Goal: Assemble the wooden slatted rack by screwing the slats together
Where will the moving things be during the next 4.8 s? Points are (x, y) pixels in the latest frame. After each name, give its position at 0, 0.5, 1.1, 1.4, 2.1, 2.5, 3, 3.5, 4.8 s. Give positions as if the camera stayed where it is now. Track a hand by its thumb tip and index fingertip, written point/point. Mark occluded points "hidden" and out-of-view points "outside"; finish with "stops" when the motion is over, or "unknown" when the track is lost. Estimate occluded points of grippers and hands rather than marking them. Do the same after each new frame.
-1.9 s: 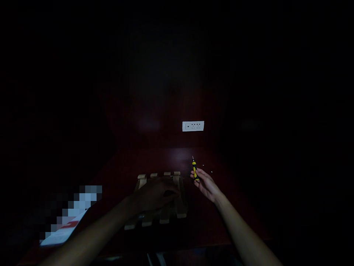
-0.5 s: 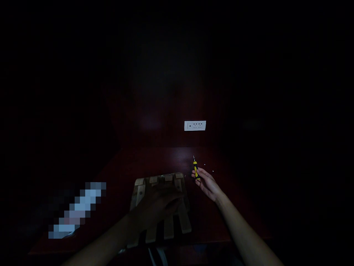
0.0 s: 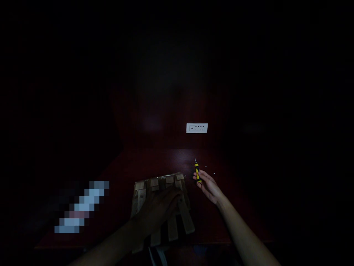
yellow and black screwdriver: (197, 171) (197, 171) (196, 171) (197, 172) (196, 172) (196, 172) (196, 170) (192, 176) (181, 175)
wooden slatted rack: (161, 209) (161, 212) (160, 213) (160, 212) (161, 198) stops
left hand: (176, 197)/(183, 195) (177, 204)/(184, 201) (177, 206)/(183, 204) (179, 206)/(183, 204) (176, 192)/(181, 191) (177, 192)/(181, 192) (177, 193)/(180, 185) (177, 193)/(178, 187) (178, 192)/(179, 189)
right hand: (198, 173)/(198, 171) (198, 174)/(198, 172) (198, 174)/(197, 172) (197, 173)/(197, 172) (197, 174)/(197, 172) (197, 174)/(196, 172) (200, 173)/(198, 171) (189, 173)/(192, 177) (176, 175)/(184, 179)

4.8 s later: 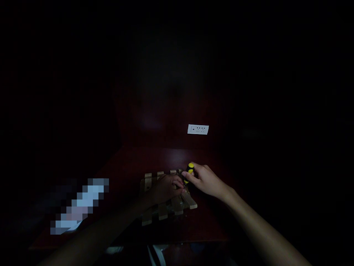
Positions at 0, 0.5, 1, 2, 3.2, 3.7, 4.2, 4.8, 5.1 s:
right hand: (184, 174)/(191, 178) (192, 181)/(188, 177) (192, 180)/(188, 180) (189, 181)/(188, 177) (190, 184)/(190, 180) (188, 181)/(188, 177) (191, 183)/(188, 179) (188, 184)/(187, 177) (191, 181)/(187, 177)

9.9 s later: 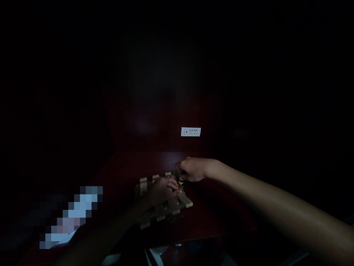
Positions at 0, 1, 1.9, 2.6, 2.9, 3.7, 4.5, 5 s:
right hand: (183, 180)/(181, 177) (179, 181)/(184, 182) (181, 179)/(186, 176) (183, 182)/(188, 182) (183, 185)/(178, 174) stops

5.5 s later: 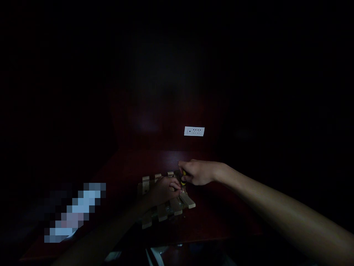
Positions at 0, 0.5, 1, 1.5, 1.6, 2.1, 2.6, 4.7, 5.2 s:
yellow and black screwdriver: (184, 177) (183, 177) (184, 178) (183, 177) (183, 177) (184, 178) (184, 177) (167, 204) (166, 206)
right hand: (184, 181)/(182, 176) (187, 183)/(182, 175) (190, 179)/(183, 178) (185, 180)/(182, 175) (184, 179)/(181, 176) (184, 179)/(178, 173) (188, 174)/(180, 165) (169, 202)/(171, 198) (171, 216)/(163, 207)

